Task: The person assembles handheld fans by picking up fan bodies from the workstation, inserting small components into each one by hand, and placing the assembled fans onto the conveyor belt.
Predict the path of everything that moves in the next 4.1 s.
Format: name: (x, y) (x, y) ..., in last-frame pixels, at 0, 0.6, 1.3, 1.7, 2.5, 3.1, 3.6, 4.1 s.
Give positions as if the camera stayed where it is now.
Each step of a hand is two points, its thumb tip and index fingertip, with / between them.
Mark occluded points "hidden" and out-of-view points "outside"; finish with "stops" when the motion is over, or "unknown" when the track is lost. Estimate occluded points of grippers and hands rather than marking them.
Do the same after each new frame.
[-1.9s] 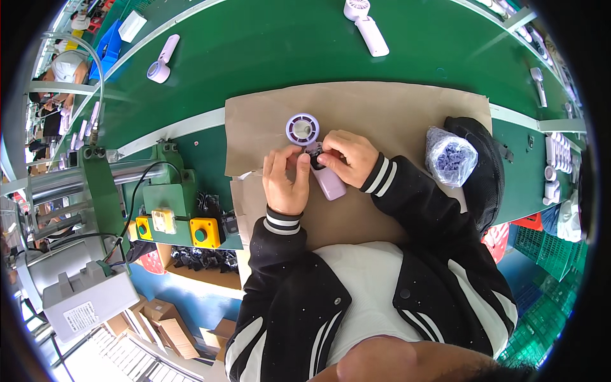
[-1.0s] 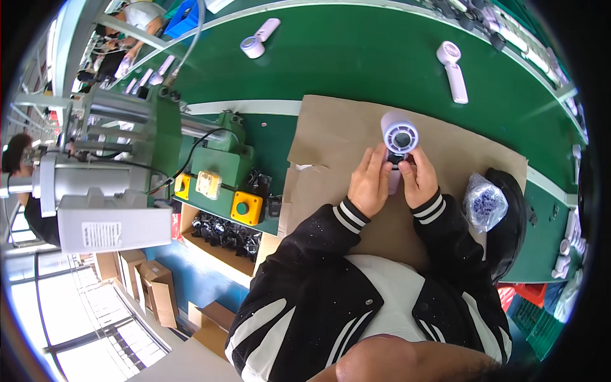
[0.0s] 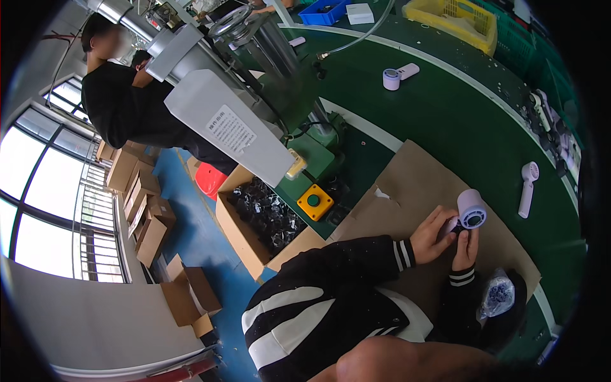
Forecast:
lilac handheld fan: (465, 216) (463, 223) (482, 159) (509, 163) stops
lilac handheld fan: (400, 75) (400, 75) (400, 75) (400, 75) (429, 86) (447, 118) (424, 223) (427, 210)
small black faceplate: (458, 227) (474, 189) (483, 157) (510, 161) stops
left hand: (453, 233)/(458, 212) (451, 233)/(455, 219) (454, 236)/(453, 204) (449, 247)/(460, 224) (425, 103)/(410, 80) (424, 131)/(426, 110) (414, 188)/(437, 192) (369, 186)/(369, 173)
right hand: (461, 233)/(464, 216) (457, 239)/(460, 222) (488, 201)/(486, 189) (514, 256)/(512, 244) (494, 297)/(496, 294) (504, 288)/(504, 289) (497, 287)/(499, 285) (500, 283)/(502, 282)

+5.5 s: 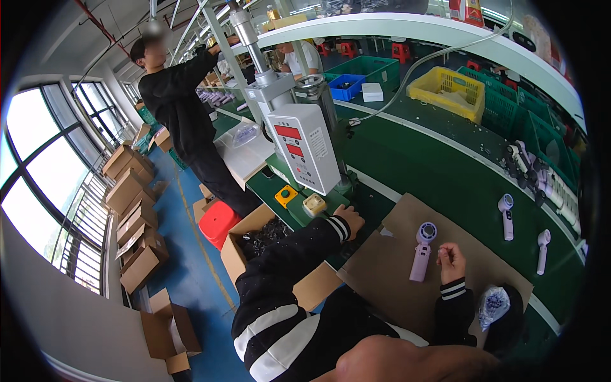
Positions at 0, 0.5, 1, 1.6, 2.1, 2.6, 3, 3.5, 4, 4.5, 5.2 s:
lilac handheld fan: (423, 250) (423, 250) (423, 250) (423, 250) (423, 250) (419, 244) (445, 231) (456, 233) (457, 232) (466, 229) (469, 237)
small black faceplate: hidden (388, 232) (400, 236) (420, 229) (420, 235) (420, 243) (445, 232) (455, 234) (456, 235) (463, 234) (467, 242)
left hand: (351, 230)/(354, 225) (382, 230)/(384, 226) (400, 239)/(401, 235) (415, 235)/(417, 226) (415, 236)/(416, 233) (415, 242)/(412, 237) (441, 232)/(441, 223) (450, 238)/(456, 223) (449, 239)/(456, 226) (456, 237)/(461, 222) (461, 241)/(466, 230)
right hand: (444, 251)/(442, 249) (425, 253)/(426, 251) (426, 249)/(429, 245) (427, 244)/(429, 241) (429, 239)/(430, 238) (430, 244)/(432, 244) (444, 239)/(448, 230) (456, 239)/(462, 228) (456, 240)/(462, 227) (462, 240)/(466, 227) (459, 242)/(469, 229)

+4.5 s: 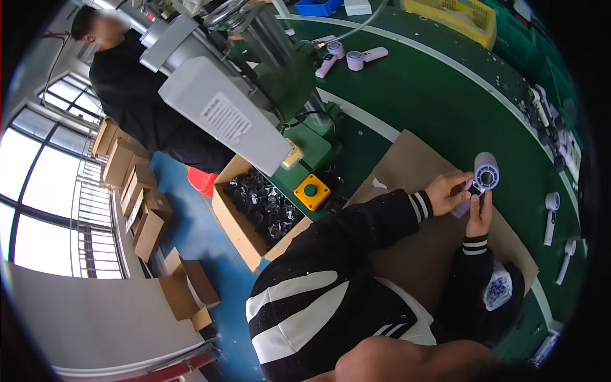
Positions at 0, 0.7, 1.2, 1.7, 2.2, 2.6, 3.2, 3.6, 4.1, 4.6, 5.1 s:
lilac handheld fan: (478, 184) (480, 194) (478, 195) (499, 199) (506, 210) (508, 206) (512, 205) (501, 193) (528, 191) stops
lilac handheld fan: (366, 57) (366, 57) (366, 57) (366, 57) (366, 57) (366, 57) (366, 57) (366, 57) (366, 57) (423, 81) (444, 170)
small black faceplate: (475, 191) (477, 201) (481, 199) (516, 218) (523, 234) (519, 225) (518, 219) (503, 196) (529, 186) stops
left hand: (466, 196)/(473, 178) (471, 203)/(478, 188) (460, 204)/(466, 187) (462, 197)/(468, 187) (455, 196)/(464, 184) (451, 189)/(459, 175) (452, 196)/(459, 181) (458, 182)/(463, 167) (471, 144)/(470, 130) (400, 87)/(399, 74) (417, 146)/(432, 145)
right hand: (472, 199)/(479, 182) (469, 197)/(482, 184) (459, 198)/(474, 191) (461, 194)/(472, 193) (461, 197)/(470, 195) (467, 194)/(470, 185) (466, 193)/(472, 180) (504, 233)/(510, 216) (494, 293)/(498, 290) (487, 289)/(492, 290) (492, 290)/(495, 291)

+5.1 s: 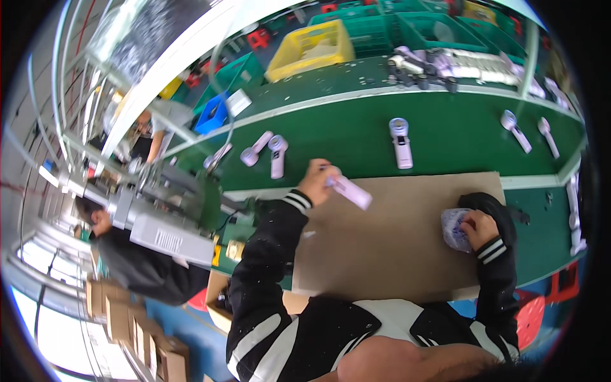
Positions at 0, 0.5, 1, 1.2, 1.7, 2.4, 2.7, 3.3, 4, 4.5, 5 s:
lilac handheld fan: (346, 188) (360, 217) (360, 217) (360, 217) (360, 217) (360, 217) (360, 217) (360, 217) (362, 220) (369, 207) (373, 198)
small black faceplate: hidden hidden hidden hidden (298, 233) (343, 206) (353, 205) (354, 211) (362, 218) (370, 207) (373, 203)
tiny purple button: hidden hidden (379, 224) (382, 222) (377, 229) (362, 219) (361, 220) (361, 221) hidden hidden hidden
left hand: (326, 186)/(334, 176) (291, 214)/(297, 204) (276, 251)/(279, 243) (273, 254)/(277, 248) (290, 233)/(292, 230) (340, 210)/(340, 203) (352, 212)/(350, 200) (352, 215)/(350, 205) (356, 220)/(351, 219) (365, 214)/(362, 203) (367, 212)/(362, 200)
right hand: (465, 229)/(469, 226) (471, 216)/(467, 215) (383, 227)/(378, 225) (385, 225)/(381, 222) (382, 232)/(381, 229) (370, 222)/(367, 220) (369, 223)/(365, 217) (374, 217)/(375, 205) (372, 221)/(373, 216) (374, 213)/(372, 199) (379, 207)/(376, 192)

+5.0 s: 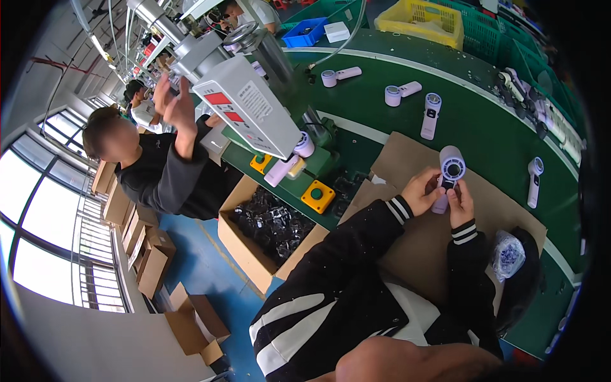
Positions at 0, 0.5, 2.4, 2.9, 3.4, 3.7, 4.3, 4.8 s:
lilac handheld fan: (447, 180) (451, 170) (523, 160) stops
small black faceplate: (447, 184) hidden hidden hidden hidden hidden (545, 164) (545, 164)
right hand: (448, 191)/(451, 176) (455, 187)/(455, 171) (493, 82)/outside unknown

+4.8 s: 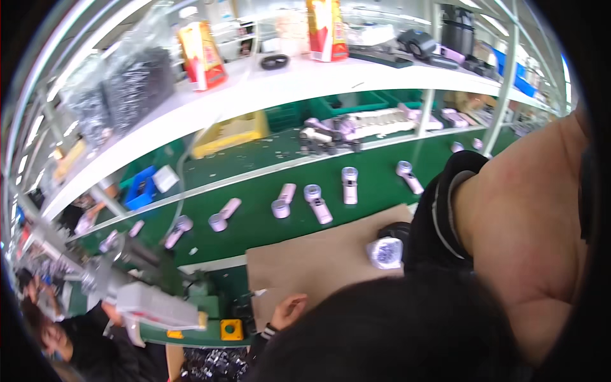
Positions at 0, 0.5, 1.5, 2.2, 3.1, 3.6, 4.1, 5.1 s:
lilac handheld fan: (284, 201) (284, 201) (294, 196) (282, 275) stops
small black faceplate: hidden hidden hidden hidden (243, 297) (249, 278) (275, 273) (279, 272)
tiny purple button: hidden hidden hidden hidden (320, 263) (292, 268) (290, 271) hidden
left hand: (300, 307)/(303, 300) (316, 293)/(321, 283) (298, 210)/(280, 197) (272, 265)/(280, 251) (240, 303)/(236, 295) (252, 280)/(248, 278) (275, 279)/(271, 271) (274, 277)/(273, 274)
right hand: (476, 140)/(493, 78) (476, 142)/(496, 113) (392, 234)/(385, 229) (382, 257)/(378, 255) (325, 264)/(318, 261) (296, 267)/(292, 267) (297, 275)/(293, 273) (291, 271)/(291, 266)

